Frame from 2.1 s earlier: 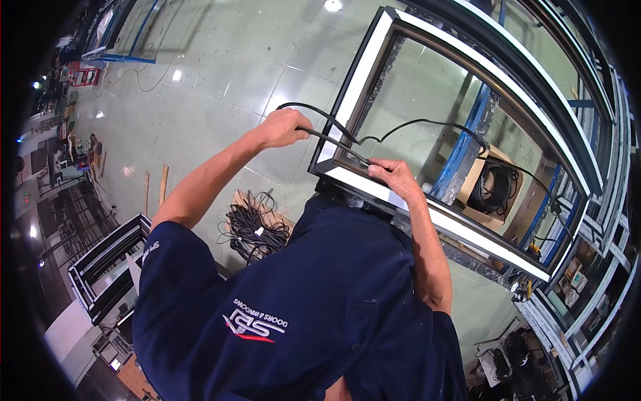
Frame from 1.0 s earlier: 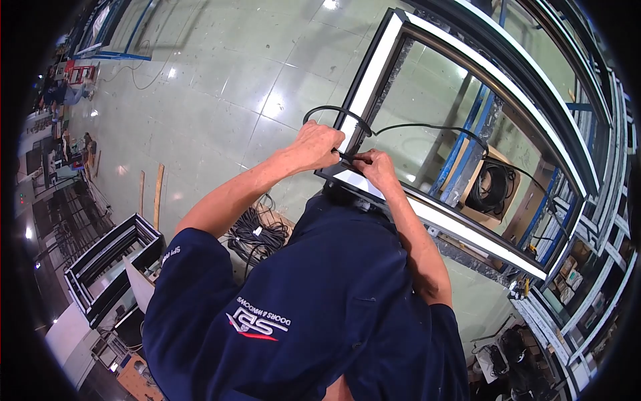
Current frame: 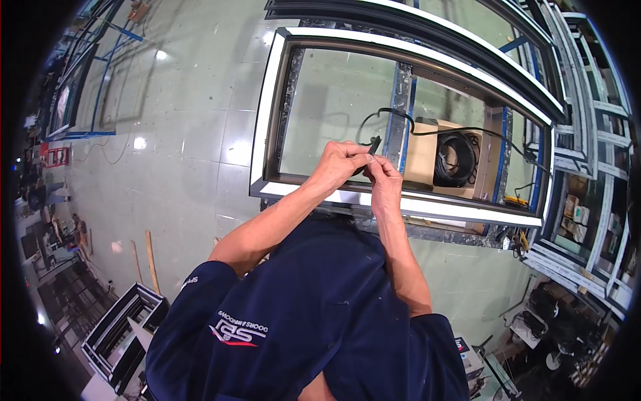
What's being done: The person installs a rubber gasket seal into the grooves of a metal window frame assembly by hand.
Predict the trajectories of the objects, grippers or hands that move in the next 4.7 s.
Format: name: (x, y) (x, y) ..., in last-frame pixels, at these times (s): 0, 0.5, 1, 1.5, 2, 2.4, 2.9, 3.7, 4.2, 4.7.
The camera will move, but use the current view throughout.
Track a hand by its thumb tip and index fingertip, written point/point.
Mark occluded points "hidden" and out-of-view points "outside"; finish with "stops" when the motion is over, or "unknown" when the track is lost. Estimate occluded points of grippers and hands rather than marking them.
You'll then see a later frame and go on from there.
black rubber gasket strip: (373, 148) (409, 157) (462, 216) (517, 242) (553, 241) (536, 215) (491, 207) (476, 207) stops
yellow and black cutters: (523, 241) (523, 241) (523, 241) (523, 241) (523, 241) (523, 241) (523, 241) (520, 235) (525, 239) (534, 257)
left hand: (371, 156)/(371, 153) (367, 190)/(363, 191) (369, 204)/(368, 207) (412, 220)/(408, 220) (469, 226)/(465, 226) (454, 212)/(449, 213) (458, 206)/(452, 207) (450, 210)/(445, 211) stops
right hand: (370, 158)/(367, 158) (464, 126)/(445, 116) (558, 223)/(552, 207) (596, 252)/(593, 239) (622, 258)/(622, 249) (601, 222)/(597, 226) (522, 239)/(527, 238) (520, 239)/(523, 238) (522, 237)/(527, 244) (542, 254)/(528, 257)

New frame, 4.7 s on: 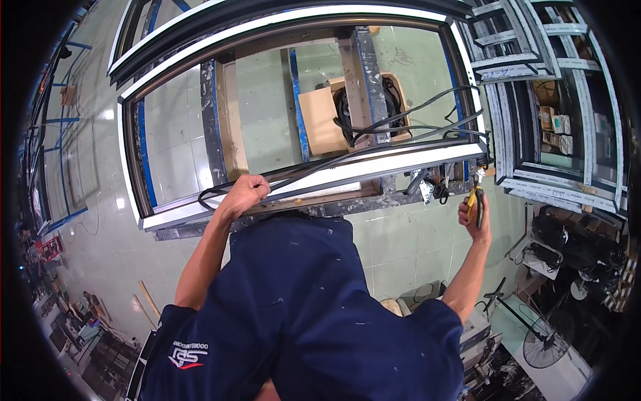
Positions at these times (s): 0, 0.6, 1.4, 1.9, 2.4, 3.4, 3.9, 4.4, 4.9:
black rubber gasket strip: (320, 166) (292, 179) (289, 182) stops
yellow and black cutters: (476, 200) (310, 233) (287, 214) stops
right hand: (485, 194)/(466, 202) (312, 249)/(298, 225) (281, 222)/(286, 203) stops

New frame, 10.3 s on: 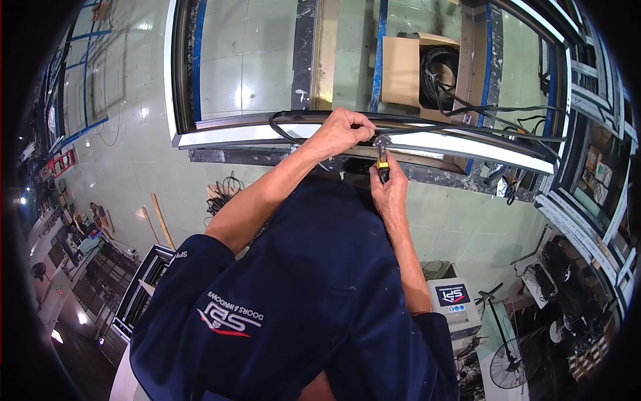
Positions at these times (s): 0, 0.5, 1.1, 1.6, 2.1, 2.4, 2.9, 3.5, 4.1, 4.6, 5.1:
black rubber gasket strip: (403, 131) (410, 130) (420, 129) (432, 96) (419, 105) (408, 108) (372, 84) (312, 53) (161, 108) (163, 119) (169, 118)
yellow and black cutters: (382, 162) (382, 163) (386, 167) (517, 212) (530, 191) (528, 181) (526, 190) stops
right hand: (373, 169)/(384, 150) (373, 168)/(383, 150) (373, 168)/(383, 156) (507, 208)/(507, 206) (527, 197)/(532, 195) (525, 176)/(528, 174) (390, 81)/(387, 72) (327, 54)/(326, 53) (167, 106)/(173, 95) (191, 122)/(199, 118) (190, 125)/(199, 120)

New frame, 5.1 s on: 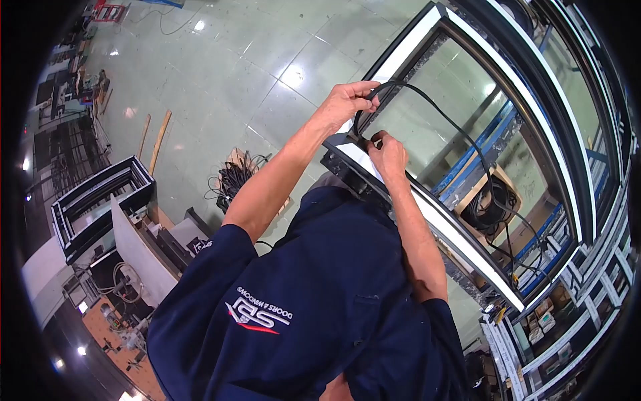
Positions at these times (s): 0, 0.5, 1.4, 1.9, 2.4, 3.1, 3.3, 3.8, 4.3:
black rubber gasket strip: (358, 117) (359, 115) (358, 117) (362, 113) (379, 97) (425, 90) (436, 95) (438, 100) (449, 99)
left hand: (370, 104)/(378, 87) (369, 103)/(375, 90) (371, 99)/(372, 90) (374, 102)/(376, 90) (372, 103)/(377, 90) (363, 116)/(369, 115) (370, 116)/(375, 112) (366, 121)/(376, 116) (374, 115)/(384, 109)
right hand: (366, 141)/(373, 143) (364, 142)/(366, 140) (381, 154)/(381, 153) (396, 167)/(399, 167) (360, 139)/(368, 145) (368, 148)/(373, 147) (359, 138)/(367, 145) (359, 138)/(363, 144) (362, 129)/(364, 144)

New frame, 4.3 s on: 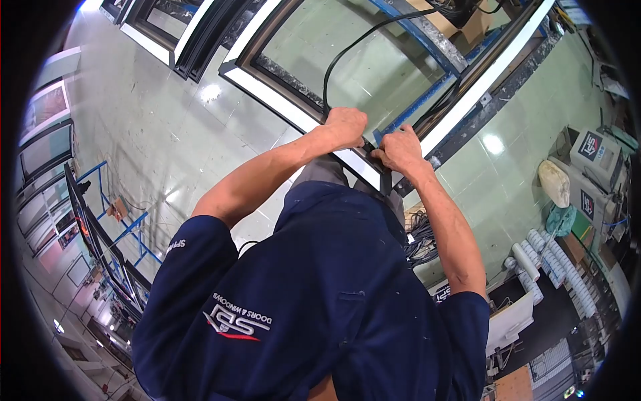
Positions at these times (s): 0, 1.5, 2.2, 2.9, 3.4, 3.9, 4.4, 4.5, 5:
black rubber gasket strip: (338, 57) (330, 52) (320, 68) (313, 83) (316, 78) (315, 76) (313, 82) stops
left hand: (360, 144)/(354, 132) (348, 132)/(345, 118) (379, 163)/(371, 146) (374, 162)/(362, 145) (373, 161)/(364, 143) (379, 166)/(373, 150) (366, 156)/(368, 147) (366, 157)/(368, 148) (374, 162)/(373, 149)
right hand: (375, 158)/(390, 157) (357, 140)/(376, 145) (402, 144)/(405, 138) (403, 146)/(400, 139) (404, 142)/(401, 139) (391, 156)/(388, 151) (406, 143)/(403, 138) (405, 143)/(402, 138) (388, 160)/(389, 156)

